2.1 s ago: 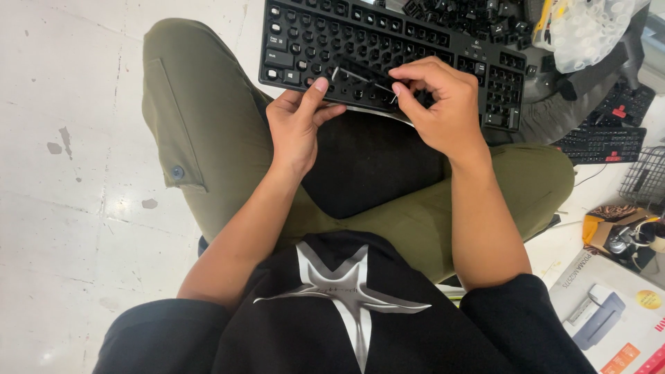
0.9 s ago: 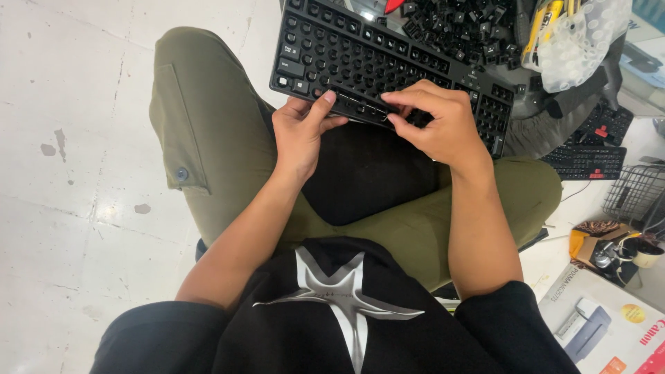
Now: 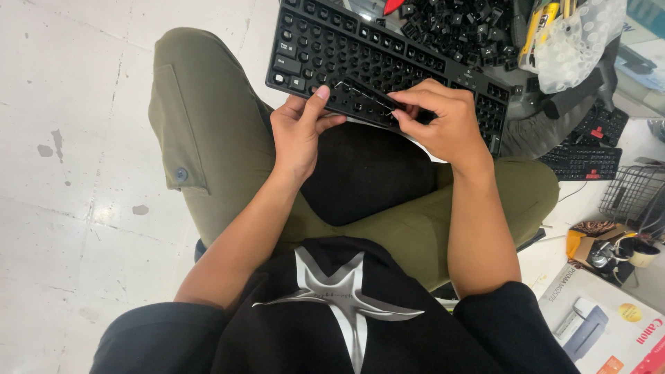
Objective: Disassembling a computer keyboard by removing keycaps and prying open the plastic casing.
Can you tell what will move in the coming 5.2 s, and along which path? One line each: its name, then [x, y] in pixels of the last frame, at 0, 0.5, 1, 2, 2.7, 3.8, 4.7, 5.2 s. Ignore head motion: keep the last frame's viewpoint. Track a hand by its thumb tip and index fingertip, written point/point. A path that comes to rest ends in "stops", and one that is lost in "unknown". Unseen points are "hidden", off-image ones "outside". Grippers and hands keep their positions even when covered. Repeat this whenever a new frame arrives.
black keyboard with most keycaps removed: [391, 73] [393, 74] [390, 75] [394, 77] [393, 75] [396, 82] [395, 90] [393, 83]
black spacebar with metal stabilizer wire: [372, 93] [363, 98] [368, 95] [357, 93] [356, 95] stops
right hand: [395, 109]/[393, 97] [394, 105]/[384, 96] [394, 106]/[392, 98] [389, 111]/[383, 99] [389, 108]/[382, 98] [392, 104]/[384, 98] [388, 107]/[373, 105] [385, 108]/[374, 99]

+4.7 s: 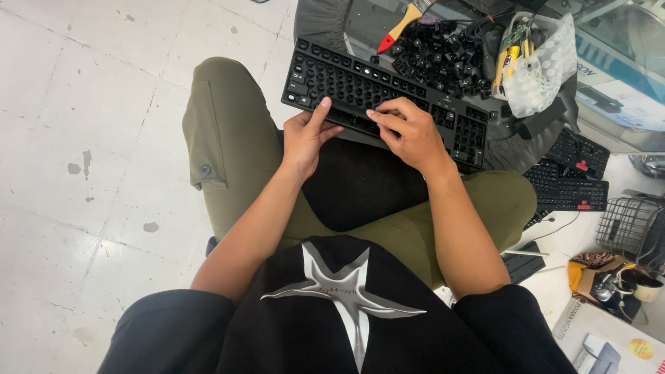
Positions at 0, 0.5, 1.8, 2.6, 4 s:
left hand: [330, 97]/[333, 113] [325, 98]/[332, 112] [326, 108]/[327, 110] [329, 114]/[330, 116] [330, 106]/[334, 115]

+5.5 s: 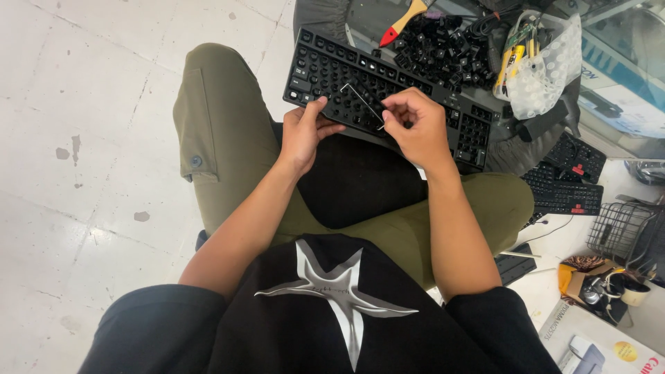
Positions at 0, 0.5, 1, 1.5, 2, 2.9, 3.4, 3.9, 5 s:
black spacebar with metal stabilizer wire: [374, 103] [372, 119] [384, 99] [370, 108] [363, 116] [361, 113] [360, 111] [359, 111] [367, 108]
left hand: [324, 99]/[332, 110] [327, 104]/[334, 114] [327, 104]/[335, 114] [327, 102]/[335, 114] [325, 95]/[339, 112] [332, 99]/[341, 114] [330, 102]/[338, 115] [327, 97]/[341, 112] [334, 106]/[330, 127]
right hand: [388, 113]/[383, 103] [385, 110]/[378, 99] [382, 108]/[388, 81] [367, 108]/[367, 92] [357, 123]/[357, 103] [361, 114]/[357, 105] [358, 115]/[357, 101] [356, 117]/[355, 104] [358, 109]/[359, 100]

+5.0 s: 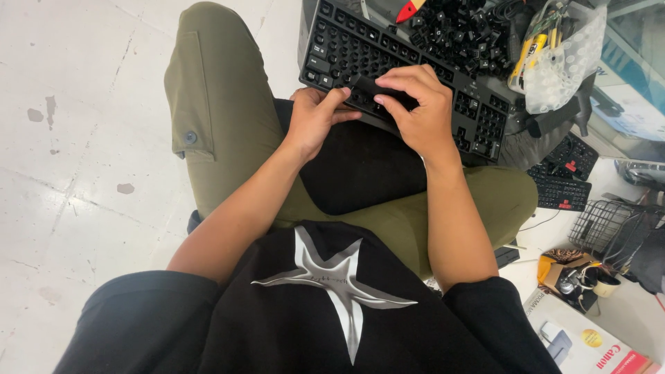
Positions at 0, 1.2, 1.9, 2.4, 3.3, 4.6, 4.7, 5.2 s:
black keyboard with most keycaps removed: [405, 81] [407, 79] [402, 77] [400, 79] [447, 148] [445, 147] [442, 147] [441, 141]
black spacebar with metal stabilizer wire: [384, 92] [381, 94] [378, 95] [379, 94] [394, 147] [401, 153] [399, 153] [394, 159]
left hand: [348, 88]/[341, 110] [351, 96]/[353, 89] [348, 94]/[352, 99] [348, 93]/[351, 91] [351, 132]/[352, 130] [364, 141]/[364, 125] [362, 142]/[363, 123] [363, 146]/[362, 127]
right hand: [375, 93]/[378, 83] [379, 99]/[375, 86] [374, 103]/[371, 90] [393, 107]/[379, 92] [414, 164]/[414, 147] [421, 176]/[418, 158] [419, 178]/[417, 161] [413, 182]/[413, 175]

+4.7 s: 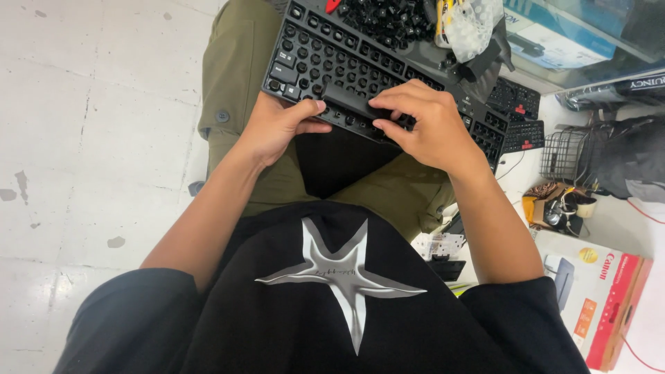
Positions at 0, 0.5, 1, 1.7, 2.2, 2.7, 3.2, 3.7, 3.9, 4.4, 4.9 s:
left hand: [324, 101]/[321, 88] [326, 107]/[321, 94] [327, 98]/[328, 97] [325, 102]/[324, 96] [327, 101]/[324, 94] [315, 93]/[322, 99] [316, 90]/[326, 98] [316, 86]/[321, 102] stops

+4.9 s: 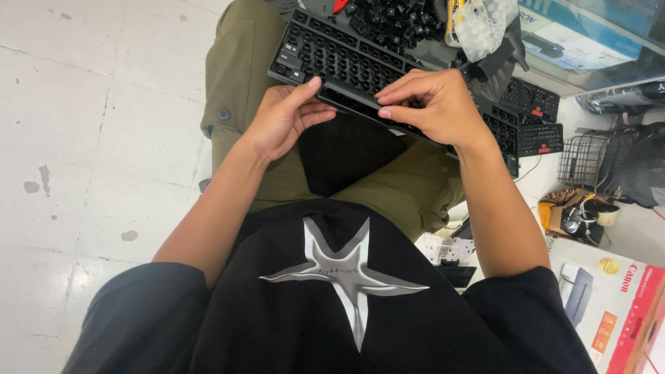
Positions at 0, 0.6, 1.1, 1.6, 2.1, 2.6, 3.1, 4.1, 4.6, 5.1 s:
black keyboard with most keycaps removed: [396, 89] [397, 90] [398, 89] [398, 91] [398, 91] [397, 91] [397, 93] [410, 103] [408, 100] [415, 92]
black spacebar with metal stabilizer wire: [354, 95] [356, 96] [357, 95] [355, 102] [356, 96] [355, 98] [357, 98] [354, 105] [356, 100] [374, 95]
left hand: [319, 81]/[323, 98] [317, 81]/[325, 95] [321, 77]/[330, 92] [319, 81]/[328, 94] [319, 79]/[328, 94] [319, 82]/[327, 95] [323, 83]/[329, 94] [327, 87]/[328, 90] [322, 72]/[328, 81] [338, 74]/[344, 84]
right hand: [380, 113]/[381, 102] [380, 114]/[382, 101] [380, 114]/[383, 104] [381, 121]/[381, 110] [382, 115]/[383, 105] [380, 119]/[381, 107] [379, 119]/[381, 109] [378, 126]/[374, 114] [381, 122]/[380, 107] [396, 120]/[397, 105]

